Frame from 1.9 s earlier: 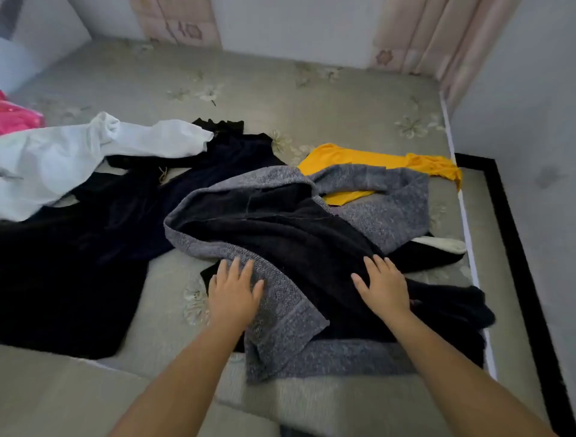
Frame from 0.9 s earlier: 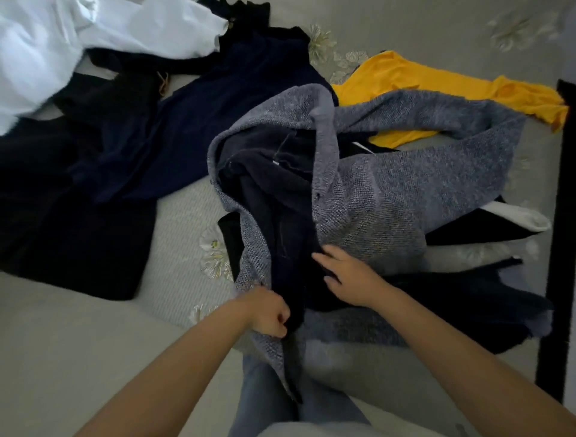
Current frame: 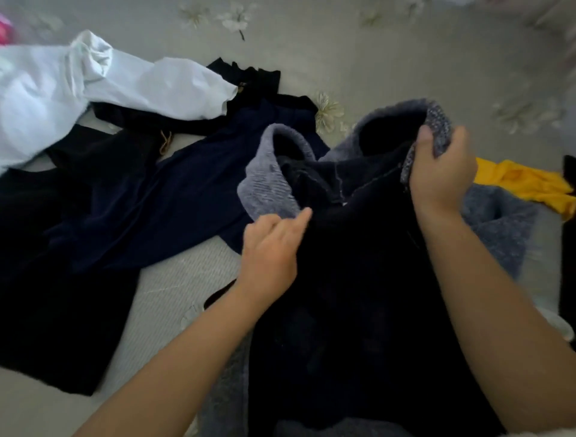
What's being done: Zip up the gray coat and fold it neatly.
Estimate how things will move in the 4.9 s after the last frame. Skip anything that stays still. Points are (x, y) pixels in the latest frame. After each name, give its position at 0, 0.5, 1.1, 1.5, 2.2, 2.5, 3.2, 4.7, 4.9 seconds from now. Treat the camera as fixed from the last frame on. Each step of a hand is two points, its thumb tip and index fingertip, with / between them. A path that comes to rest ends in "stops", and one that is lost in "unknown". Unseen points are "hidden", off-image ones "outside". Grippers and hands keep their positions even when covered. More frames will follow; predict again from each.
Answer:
gray knit hooded coat: (342, 297) (359, 282) (364, 270) (358, 293) (390, 313) hidden hidden (99, 214) (116, 220)
left hand: (286, 237)/(301, 204) (316, 204)/(301, 183) (331, 186)/(303, 149) (335, 211)/(326, 182) (365, 156)/(359, 143) unknown
right hand: (429, 123)/(425, 142) (391, 213)/(405, 195) (458, 210)/(482, 225) (419, 228)/(430, 220) (450, 206)/(502, 141) unknown

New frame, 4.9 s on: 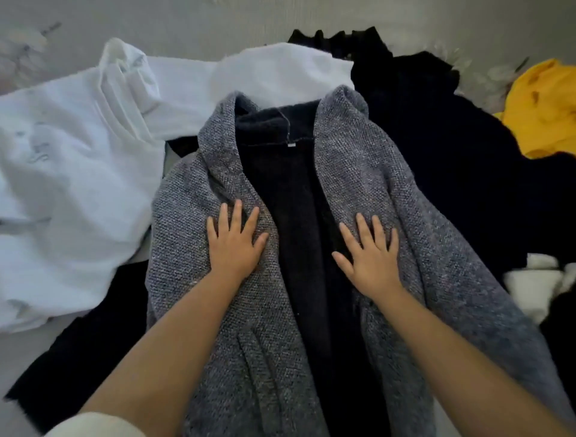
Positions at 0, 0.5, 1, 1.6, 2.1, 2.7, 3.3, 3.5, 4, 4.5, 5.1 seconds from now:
gray knit hooded coat: (315, 293) (321, 283) (334, 326) (329, 355) (326, 366) (335, 377) (331, 389) (328, 377) outside (331, 394) (336, 388)
left hand: (265, 231)/(254, 202) (333, 395)/(306, 339) outside outside outside outside outside outside outside outside outside
right hand: (329, 245)/(339, 234) (384, 421)/(392, 378) outside outside outside outside outside outside outside outside outside

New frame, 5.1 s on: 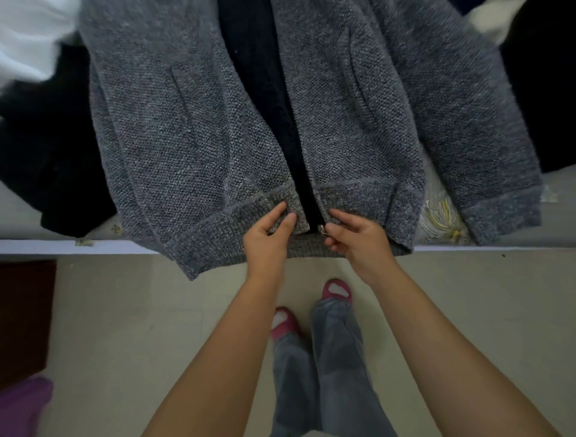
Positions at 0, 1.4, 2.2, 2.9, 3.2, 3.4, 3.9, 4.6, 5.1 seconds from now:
gray knit hooded coat: (261, 77) (263, 90) (266, 94) (266, 99) (266, 100) (265, 100) (262, 95) (258, 90) (249, 69)
left hand: (293, 214)/(281, 197) (308, 233)/(296, 212) (305, 238)/(298, 222) (300, 248)/(294, 231) (297, 248)/(291, 232) (290, 246)/(286, 229) (298, 245)/(277, 238) (276, 242)/(236, 212) (288, 222)/(232, 165)
right hand: (323, 228)/(326, 206) (324, 233)/(333, 218) (317, 238)/(325, 224) (309, 245)/(311, 234) (308, 246)/(308, 233) (308, 245)/(306, 250) (306, 236)/(310, 239) (301, 203)/(306, 207) (289, 203)/(298, 208)

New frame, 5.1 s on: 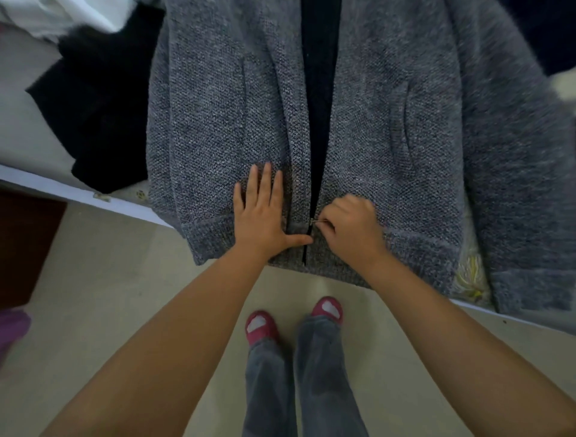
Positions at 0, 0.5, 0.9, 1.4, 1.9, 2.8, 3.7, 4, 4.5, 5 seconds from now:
gray knit hooded coat: (320, 77) (319, 66) (323, 62) (323, 59) (323, 61) (328, 45) (329, 43) (333, 40) (333, 50) (334, 59)
left hand: (312, 236)/(273, 165) (312, 233)/(270, 170) (313, 236)/(273, 172) (328, 177)/(289, 104) (326, 179)/(289, 114) (335, 73)/(293, 16) (335, 86)/(292, 27) (339, 94)/(296, 31) (336, 104)/(297, 37) (333, 54)/(290, 13)
right hand: (320, 218)/(327, 225) (334, 169)/(345, 178) (334, 143)/(346, 143) (333, 151)/(344, 154) (339, 99)/(351, 103) (338, 55)/(345, 58) (343, 54)/(340, 63) (342, 59)/(347, 58) outside/(350, 8) (332, 20)/(335, 21)

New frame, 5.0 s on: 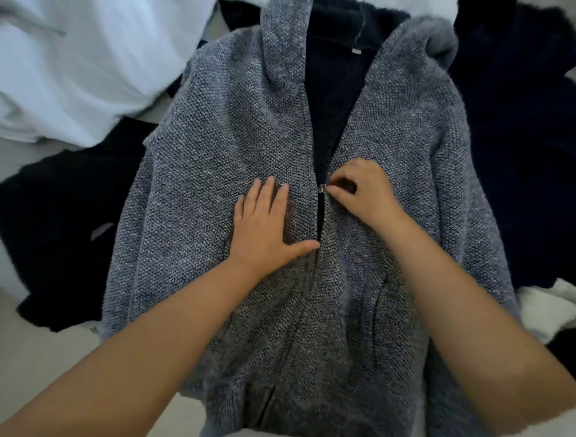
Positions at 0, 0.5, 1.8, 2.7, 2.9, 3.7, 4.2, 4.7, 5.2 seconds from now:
gray knit hooded coat: (320, 230) (318, 231) (325, 225) (324, 212) (324, 213) (328, 187) (329, 176) (335, 152) (326, 172)
left hand: (318, 239)/(283, 175) (330, 214)/(283, 145) (332, 229)/(298, 158) (331, 164)/(293, 97) (332, 163)/(295, 98) (297, 55)/(275, 32) (332, 3)/outside outside (268, 10)/outside
right hand: (327, 183)/(331, 178) (333, 183)/(337, 189) (360, 103)/(370, 115) (354, 96)/(362, 110) (359, 79)/(368, 91) (410, 56)/(440, 19) (393, 42)/(420, 9) (431, 17)/outside (468, 67)/(514, 57)

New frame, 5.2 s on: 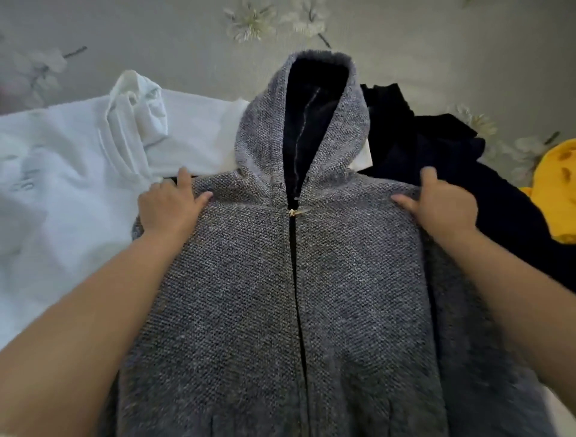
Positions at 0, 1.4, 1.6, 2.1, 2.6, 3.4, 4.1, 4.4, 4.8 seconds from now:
gray knit hooded coat: (299, 320) (326, 358) (380, 390) outside (515, 329) (487, 335) (315, 363) (275, 335) (265, 344)
left hand: (208, 188)/(179, 170) (462, 353)/(436, 301) (479, 353)/(442, 303) outside outside/(572, 281) outside (208, 308)/(187, 255) (146, 309)/(136, 273) (125, 296)/(119, 274)
right hand: (394, 193)/(429, 177) outside outside outside outside outside (287, 267)/(306, 207) (182, 255)/(176, 211) (183, 301)/(213, 244)

